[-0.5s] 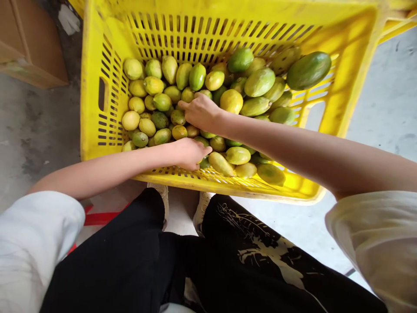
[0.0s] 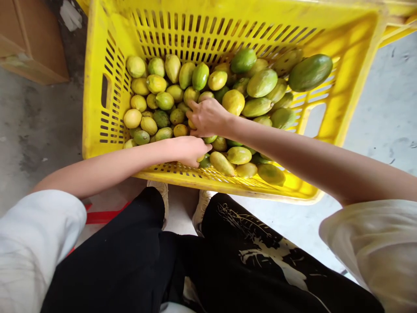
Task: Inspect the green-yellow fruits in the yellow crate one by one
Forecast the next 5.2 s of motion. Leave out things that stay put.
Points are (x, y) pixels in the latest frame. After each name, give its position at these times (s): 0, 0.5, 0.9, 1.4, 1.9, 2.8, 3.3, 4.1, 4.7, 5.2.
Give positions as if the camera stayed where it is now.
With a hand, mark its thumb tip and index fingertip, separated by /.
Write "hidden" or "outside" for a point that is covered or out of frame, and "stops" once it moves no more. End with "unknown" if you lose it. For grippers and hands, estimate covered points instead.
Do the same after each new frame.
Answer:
ridged yellow lemon: hidden (191, 84) (192, 87) (195, 105) (205, 90) (204, 100) (194, 88) (195, 82) (192, 93) (189, 89)
smooth pale yellow lemon: hidden (225, 98) (236, 96) (232, 102) (251, 82) (231, 96) (238, 82) (239, 89) (231, 96) (237, 87)
left hand: (195, 162)/(203, 154) (209, 82)/(212, 85) (188, 74)/(208, 85) (215, 83)/(215, 102) (200, 69)/(224, 82) (204, 78)/(215, 85) (181, 69)/(204, 68) (184, 72)/(203, 64) (192, 75)/(204, 74) (190, 76)/(201, 70)
right hand: (184, 128)/(189, 121) (221, 77)/(215, 89) (244, 83)/(224, 99) (227, 89)/(220, 98) (261, 59)/(228, 81) (229, 81)/(226, 78) (264, 75)/(255, 54) (253, 72)/(250, 63) (230, 80)/(226, 82) (242, 70)/(234, 72)

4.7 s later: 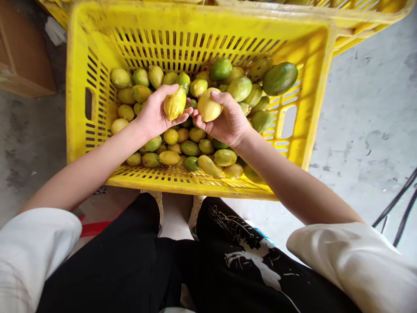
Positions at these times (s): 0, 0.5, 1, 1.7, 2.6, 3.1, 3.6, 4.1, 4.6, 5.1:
ridged yellow lemon: (175, 103) (171, 98) (174, 96) (173, 95) (174, 94) (178, 105) (178, 100) (175, 101) (169, 100) (176, 106)
smooth pale yellow lemon: (210, 104) (213, 96) (213, 100) (211, 104) (205, 102) (212, 104) (212, 97) (213, 103) (215, 98) (207, 103)
left hand: (173, 86)/(184, 85) (171, 87)/(181, 81) (163, 84)/(181, 78) (163, 83)/(182, 81) (165, 79)/(181, 81) (181, 103)/(189, 91) (172, 90)/(184, 82) (180, 83)/(187, 78) (173, 82)/(180, 76) (173, 84)/(184, 92)
right hand: (206, 91)/(204, 92) (216, 82)/(210, 83) (225, 85)/(212, 80) (224, 84)/(206, 85) (216, 91)/(207, 84) (212, 95)/(212, 90) (226, 93)/(222, 79) (211, 88)/(213, 88) (221, 85)/(213, 80) (218, 94)/(207, 84)

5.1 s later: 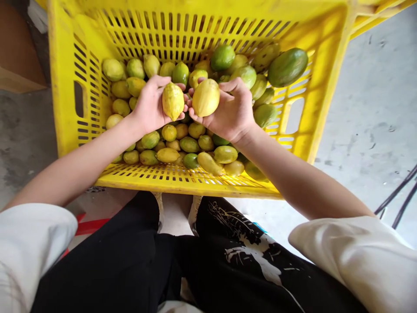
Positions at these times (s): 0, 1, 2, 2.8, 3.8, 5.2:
ridged yellow lemon: (173, 101) (173, 94) (171, 86) (174, 90) (172, 94) (178, 99)
smooth pale yellow lemon: (206, 97) (206, 95) (202, 90) (212, 91) (205, 91) (206, 99)
left hand: (169, 76)/(182, 85) (161, 79)/(180, 78) (164, 72)/(177, 72) (166, 76)/(181, 77) (168, 81)/(181, 79) (186, 99)/(187, 72)
right hand: (219, 86)/(207, 76) (217, 83)/(206, 72) (209, 83)/(199, 75) (222, 79)/(210, 69) (215, 81)/(202, 75) (202, 87)/(198, 81)

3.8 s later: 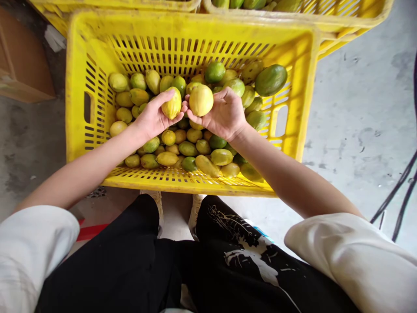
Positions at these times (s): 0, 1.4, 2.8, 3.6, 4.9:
ridged yellow lemon: (171, 103) (177, 106) (175, 111) (175, 115) (174, 117)
smooth pale yellow lemon: (201, 100) (202, 107) (197, 109) (197, 116) (197, 117)
left hand: (168, 92)/(180, 90) (184, 106)/(185, 84) (179, 98)/(184, 93) (184, 97)/(179, 98) (171, 101)/(185, 109)
right hand: (210, 92)/(198, 86) (198, 97)/(195, 91) (202, 97)/(194, 92) (188, 107)/(189, 99) (195, 99)/(189, 104)

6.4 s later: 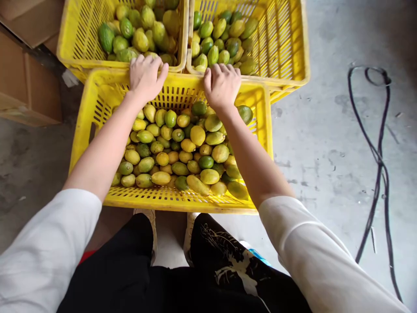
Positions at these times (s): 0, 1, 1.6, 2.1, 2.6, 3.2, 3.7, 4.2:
small glossy green-yellow lemon: (171, 118) (171, 118) (167, 128) (164, 142) (167, 143) (169, 145) (172, 147) (155, 121)
large dark green lemon: (244, 115) (244, 115) (244, 115) (244, 115) (244, 115) (244, 115) (219, 123) (199, 124)
left hand: (177, 67)/(175, 65) (175, 132)/(168, 109) (165, 121)/(160, 124) (156, 113)/(168, 117) (166, 131)/(173, 138) (175, 147)/(175, 146) (177, 146)/(173, 146) (162, 114)/(162, 119)
right hand: (197, 69)/(206, 76) (192, 107)/(192, 86) (150, 159)/(148, 149) (195, 130)/(205, 106) (166, 155)/(167, 135) (211, 106)/(217, 83) (202, 123)/(207, 116) (193, 121)/(197, 112)

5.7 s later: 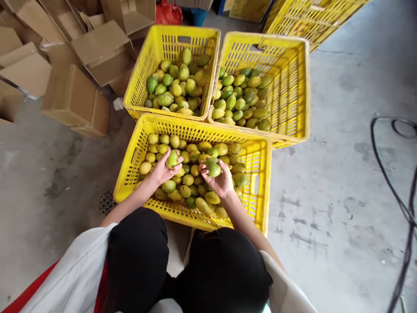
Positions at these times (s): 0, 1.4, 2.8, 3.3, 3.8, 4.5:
small glossy green-yellow lemon: (171, 159) (176, 155) (175, 158) (176, 165) (175, 156) (180, 158)
large dark green lemon: (214, 167) (234, 162) (226, 171) (232, 171) (233, 165) (238, 176)
left hand: (175, 148)/(178, 153) (179, 142)/(178, 138) (172, 150)/(176, 138) (197, 157)/(180, 147) (170, 147)/(173, 134) (174, 142)/(183, 136)
right hand: (218, 159)/(211, 159) (251, 150)/(237, 145) (241, 151)/(237, 153) (232, 150)/(238, 154) (245, 148)/(238, 150) (258, 157)/(252, 153)

